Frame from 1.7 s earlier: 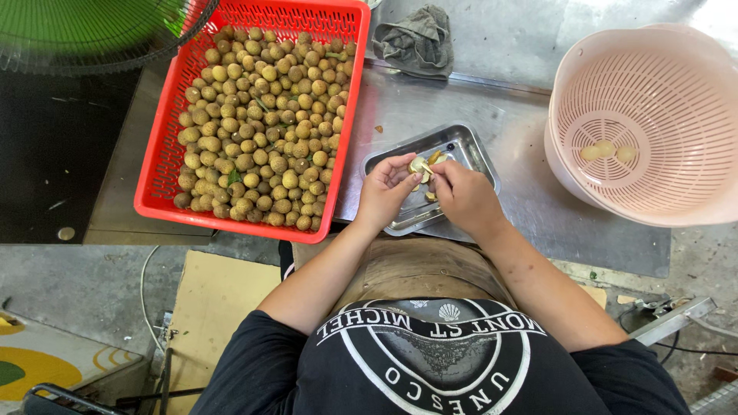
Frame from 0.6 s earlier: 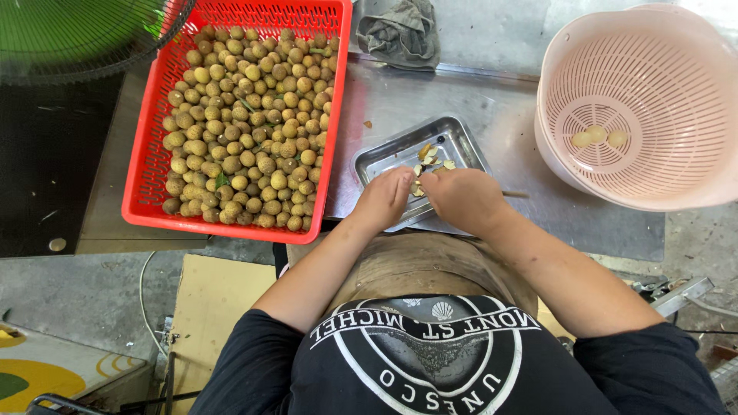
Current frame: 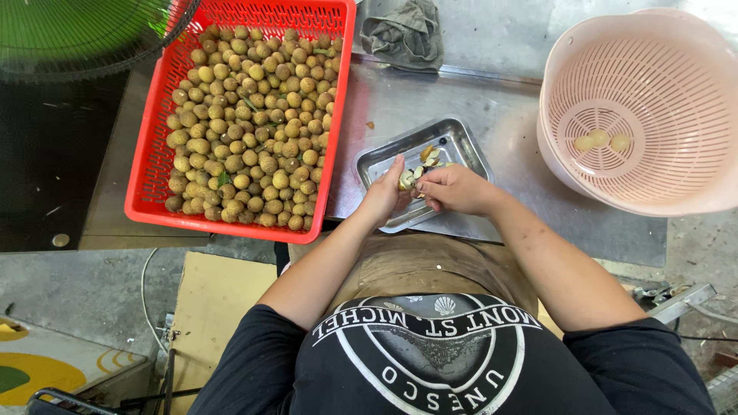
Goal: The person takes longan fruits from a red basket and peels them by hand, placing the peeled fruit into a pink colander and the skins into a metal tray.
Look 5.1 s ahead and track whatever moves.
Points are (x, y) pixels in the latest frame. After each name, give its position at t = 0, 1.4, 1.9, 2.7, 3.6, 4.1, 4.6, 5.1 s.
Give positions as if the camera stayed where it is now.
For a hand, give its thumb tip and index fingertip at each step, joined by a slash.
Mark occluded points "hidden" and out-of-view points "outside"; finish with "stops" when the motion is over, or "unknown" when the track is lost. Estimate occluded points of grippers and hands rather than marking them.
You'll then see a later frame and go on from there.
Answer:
thin peeling knife: (438, 184) (445, 175) (444, 172) (532, 172) (478, 179) (471, 174) (440, 162) (438, 166)
longan fruit: (407, 180) (423, 167) (413, 159) (593, 103) (636, 152) stops
left hand: (398, 158)/(408, 186) (416, 174)/(419, 161) (398, 160)/(400, 152) (380, 165)/(372, 133) (392, 149)/(401, 137) (397, 150)/(407, 144) (397, 159)/(410, 163) (401, 159)/(412, 155)
right hand: (421, 186)/(419, 200) (426, 169)/(427, 163) (428, 158)/(428, 154) (619, 125)/(547, 98) (425, 174)/(406, 138) (427, 174)/(404, 144) (436, 160)/(428, 152) (420, 173)/(414, 150)

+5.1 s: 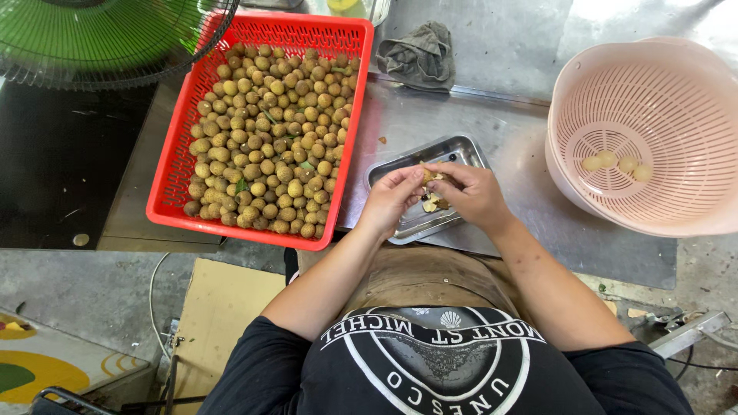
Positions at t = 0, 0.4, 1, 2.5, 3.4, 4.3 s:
thin peeling knife: (450, 180) (462, 175) (436, 179) (481, 205) (454, 176) (457, 194)
longan fruit: (426, 175) (426, 187) (417, 167) (422, 191) (430, 181) (433, 181)
left hand: (414, 172)/(425, 169) (417, 179)/(424, 183) (411, 175)/(412, 157) (408, 179)/(414, 203) (421, 186)/(426, 173) (419, 181)/(416, 172)
right hand: (433, 185)/(428, 163) (442, 171)/(442, 171) (440, 185)/(432, 176) (434, 201)/(438, 197) (439, 177)/(434, 175) (443, 181)/(439, 172)

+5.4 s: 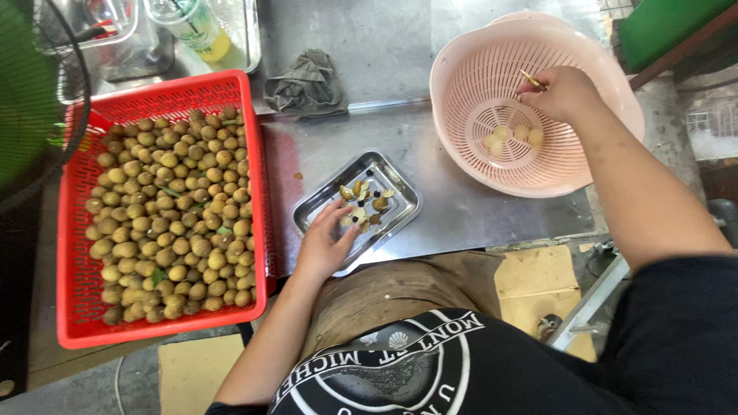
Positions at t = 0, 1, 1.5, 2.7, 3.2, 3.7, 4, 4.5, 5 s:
metal tray: (357, 211) (357, 202) (352, 180) stops
thin peeling knife: (535, 83) (442, 183) (397, 232) (380, 200) (386, 197) (379, 184) (364, 191) (359, 194) (406, 206)
longan fruit: (528, 92) (477, 113) stops
longan fruit: hidden hidden hidden (340, 193) (346, 198) (361, 215) (343, 189) (342, 190) (352, 207)
left hand: (358, 228)/(351, 207) (336, 239)/(298, 225) (290, 241)/(289, 216) (329, 194)/(348, 184) (343, 197)/(359, 193) (355, 205)/(371, 217) (338, 196)/(342, 179) (344, 195)/(343, 178) (342, 188)/(363, 206)
right hand: (514, 103)/(514, 96) (608, 92)/(618, 80) (385, 245)/(378, 215) (363, 207)/(336, 184) (365, 210)/(338, 192) (371, 179)/(363, 172) (370, 197)/(369, 191) (361, 196)/(357, 195) (358, 215)/(369, 210)

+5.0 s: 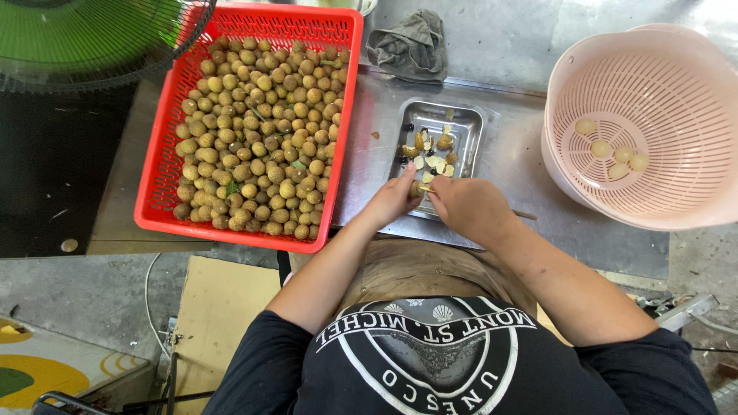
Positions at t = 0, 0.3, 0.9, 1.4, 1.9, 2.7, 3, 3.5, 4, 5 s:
metal tray: (438, 157) (438, 157) (438, 157) (438, 157) (438, 157) (438, 157) (438, 157) (438, 157) (428, 167) (449, 175)
thin peeling knife: (482, 203) (485, 196) (484, 198) (441, 199) (445, 189) (448, 191) (449, 172) (460, 171) (479, 199) (459, 196)
longan fruit: (416, 188) (421, 179) (420, 194) (420, 199) (422, 182) (420, 170) (418, 164) (427, 174) (481, 145) (617, 177)
left hand: (413, 167)/(427, 190) (419, 184)/(424, 175) (414, 178)/(417, 203) (418, 180)/(416, 206) (411, 179)/(418, 183) (412, 176)/(417, 161) (414, 177)/(413, 156) (425, 172)/(430, 163) (426, 179)/(429, 157) (376, 151)/(396, 163)
right hand: (430, 197)/(442, 195) (434, 192)/(450, 191) (436, 198)/(437, 193) (431, 200)/(433, 214) (436, 199)/(435, 183) (433, 169)/(433, 177) (440, 180)/(438, 171) (435, 176)/(441, 170) (499, 137)/(489, 140) (448, 213)/(441, 193)

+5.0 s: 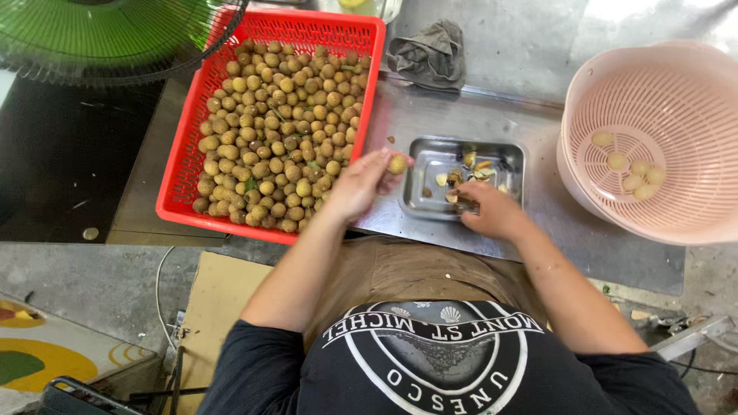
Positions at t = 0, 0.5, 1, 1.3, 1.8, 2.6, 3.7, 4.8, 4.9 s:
thin peeling knife: (473, 202) (495, 217) (508, 196) (504, 194) (477, 179) (452, 183) (496, 208) (459, 195) (469, 189)
longan fruit: (397, 164) (425, 169) (436, 174) (434, 173) (442, 187) (433, 169) (437, 183) (431, 178) (442, 180)
left hand: (392, 155)/(411, 167) (416, 170)/(424, 158) (426, 173)/(441, 163) (429, 172)/(441, 164) (442, 193)/(452, 188) (432, 181)/(432, 161) (419, 178)/(434, 176) (418, 167)/(432, 186) (428, 180)/(440, 178)
right hand: (461, 218)/(454, 198) (468, 216)/(463, 196) (458, 191)/(440, 164) (453, 188)/(437, 167) (469, 172)/(463, 161) (453, 188)/(450, 183) (451, 193)/(459, 192) (453, 191)/(450, 203) (453, 190)/(454, 198)

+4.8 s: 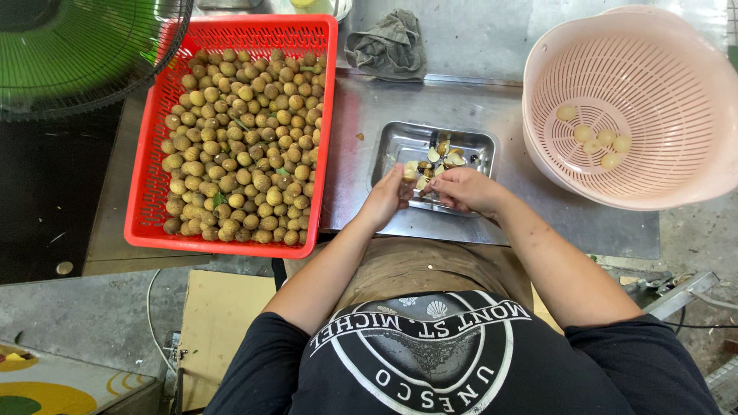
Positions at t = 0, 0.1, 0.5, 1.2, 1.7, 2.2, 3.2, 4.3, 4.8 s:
thin peeling knife: (438, 184) (448, 178) (447, 176) (443, 171) (437, 172) (457, 187) (531, 182) (487, 226) (462, 210)
longan fruit: (411, 171) (420, 172) (424, 173) (413, 158) (412, 159) (411, 159) (582, 101) hidden hidden
left hand: (396, 161)/(412, 178) (406, 173)/(419, 169) (418, 179)/(426, 163) (405, 162)/(409, 149) (404, 160)/(412, 153) (404, 163)/(409, 150) (390, 140)/(391, 130) (398, 148)/(397, 135) (301, 175)/(302, 158)
right hand: (432, 181)/(431, 193) (433, 181)/(435, 188) (427, 174)/(429, 169) (430, 172)/(431, 153) (427, 175)/(428, 167) (427, 171)/(426, 169) (598, 113)/(568, 110) (440, 227)/(441, 206) (450, 213)/(451, 196)

